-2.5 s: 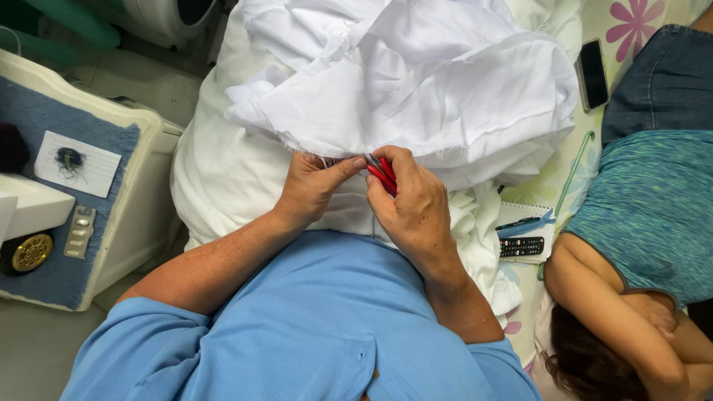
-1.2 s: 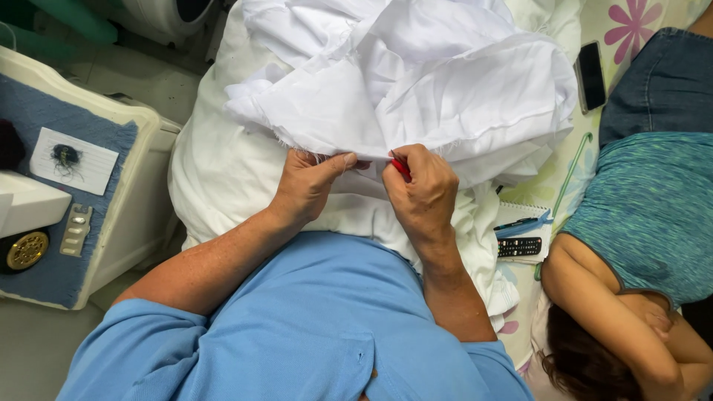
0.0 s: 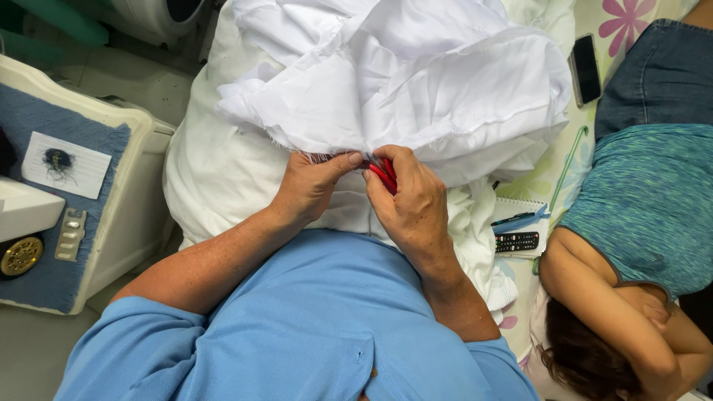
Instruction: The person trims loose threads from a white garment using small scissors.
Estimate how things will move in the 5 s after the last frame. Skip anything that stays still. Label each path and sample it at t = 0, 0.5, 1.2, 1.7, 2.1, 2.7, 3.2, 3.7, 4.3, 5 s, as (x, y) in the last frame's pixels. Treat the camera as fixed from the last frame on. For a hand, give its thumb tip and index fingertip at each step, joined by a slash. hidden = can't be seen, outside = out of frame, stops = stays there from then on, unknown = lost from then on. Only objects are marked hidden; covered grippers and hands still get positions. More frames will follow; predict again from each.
small red scissors: (382, 174) (381, 170) (388, 187) (377, 189) (474, 187) (572, 185) (427, 131) (437, 172) (437, 189) (379, 166)
left hand: (363, 160)/(358, 138) (363, 159)/(359, 140) (362, 154)/(361, 143) (365, 154)/(361, 139) (342, 138)/(349, 128) (329, 140)/(342, 134) (308, 147)/(309, 132) (357, 153)/(360, 154) (353, 145)/(355, 144) (358, 153)/(364, 150)
right hand: (366, 170)/(376, 154) (364, 172)/(375, 144) (355, 174)/(366, 162) (357, 181)/(360, 192) (571, 171)/(568, 175) (549, 173)/(558, 167) (410, 125)/(407, 125) (427, 144)/(426, 146) (427, 161)/(426, 161) (361, 167)/(372, 139)

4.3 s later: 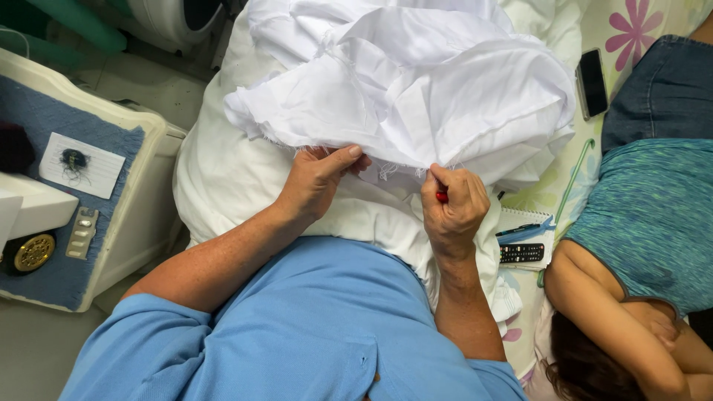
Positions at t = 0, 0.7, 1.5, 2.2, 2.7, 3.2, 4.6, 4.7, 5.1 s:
small red scissors: (441, 195) (384, 171) (380, 171) (392, 176) (385, 174) stops
left hand: (360, 151)/(361, 149) (364, 158)/(370, 155) (367, 159)/(360, 180) (360, 158)/(366, 170) (366, 160)/(360, 183) (363, 161)/(356, 187) (365, 158)/(355, 188) stops
right hand: (432, 167)/(431, 168) (367, 172)/(378, 144) (368, 172)/(373, 149) (373, 175)/(382, 147) (371, 173)/(377, 150) (370, 175)/(378, 148) (369, 173)/(375, 147) (368, 176)/(377, 146) (364, 180)/(376, 146)

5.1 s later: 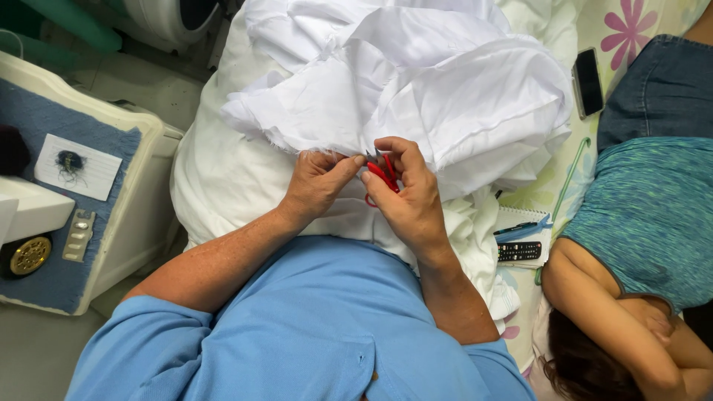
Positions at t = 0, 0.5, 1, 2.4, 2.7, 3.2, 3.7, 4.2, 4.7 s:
small red scissors: (381, 174) (389, 173) (389, 173) (406, 185) (422, 160) (410, 168) (428, 180) (389, 169) (390, 170)
left hand: (363, 158)/(349, 188) (351, 156)/(358, 151) (352, 159)/(359, 153) (352, 162)/(361, 164) (341, 153)/(346, 152) (342, 145)/(349, 146) (363, 151)/(360, 143) (367, 155)/(364, 147) (367, 159)/(366, 150)
right hand: (363, 179)/(375, 145) (371, 175)/(379, 146) (372, 172)/(377, 146) (402, 177)/(399, 132) (405, 157)/(405, 145) (405, 155)/(401, 154) (402, 174)/(428, 151) (370, 170)/(381, 150) (372, 171)/(382, 153)

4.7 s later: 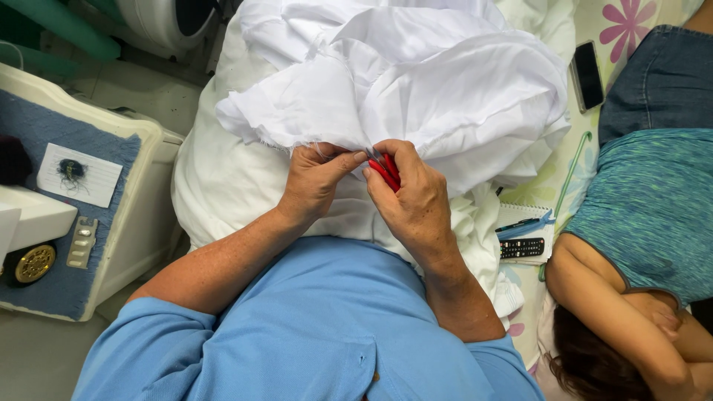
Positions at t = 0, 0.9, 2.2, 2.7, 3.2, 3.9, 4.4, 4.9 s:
small red scissors: (384, 169) (382, 170) (383, 173) (384, 172) (381, 175) (411, 162) (416, 176) (396, 176)
left hand: (362, 158)/(361, 150) (360, 158)/(359, 149) (363, 159)/(361, 153) (359, 159)/(359, 153) (362, 163)/(360, 155) (341, 145)/(343, 134) (362, 150)/(362, 145) (373, 155)/(370, 144)
right hand: (366, 171)/(376, 153) (365, 171)/(373, 152) (364, 172)/(370, 152) (366, 171)/(372, 151) (364, 179)/(373, 147) (406, 145)/(399, 147) (411, 161)/(408, 166) (373, 178)/(385, 155)

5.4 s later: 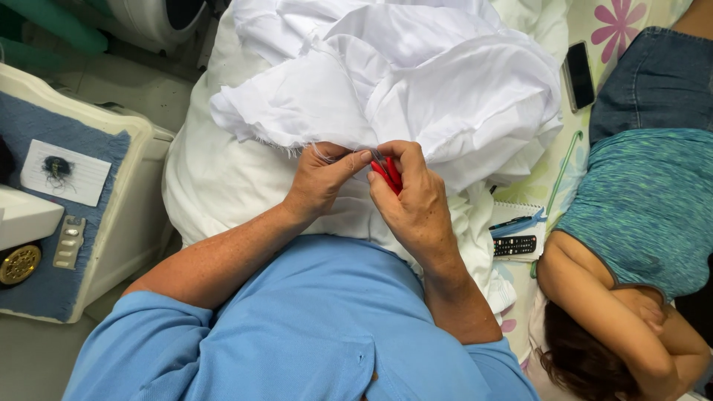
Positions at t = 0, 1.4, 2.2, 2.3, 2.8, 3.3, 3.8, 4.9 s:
small red scissors: (387, 173) (387, 172) (415, 168) (409, 165) (403, 169) (407, 178) (394, 174) (394, 175)
left hand: (370, 159)/(370, 154) (368, 160)/(370, 158) (365, 156)/(369, 152) (363, 153)/(368, 150) (366, 158)/(367, 143) (371, 156)/(371, 137) stops
right hand: (372, 176)/(379, 153) (375, 175)/(380, 156) (394, 166)/(402, 137) (383, 160)/(390, 139) (391, 156)/(392, 153) (388, 171)/(397, 155) (377, 171)/(387, 160) (377, 170)/(386, 157)

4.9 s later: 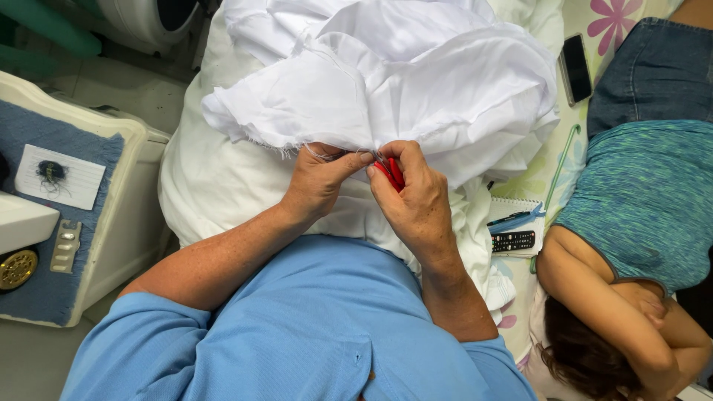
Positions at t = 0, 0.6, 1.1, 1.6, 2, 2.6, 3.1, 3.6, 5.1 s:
small red scissors: (389, 173) (383, 175) (394, 190) (419, 155) (409, 164) (424, 174) (394, 170) (393, 171) (390, 182)
left hand: (370, 159)/(369, 138) (367, 159)/(367, 138) (367, 157)/(365, 137) (360, 154)/(361, 138) (365, 155)/(367, 150) (375, 151)/(374, 152) (372, 154)/(372, 141) (373, 156)/(373, 141) (378, 150)/(374, 157)
right hand: (372, 168)/(381, 155) (368, 169)/(376, 154) (383, 174)/(392, 158) (406, 150)/(401, 146) (401, 150)/(396, 148) (401, 164)/(418, 148) (377, 166)/(384, 155) (379, 167)/(384, 157) (370, 166)/(372, 168)

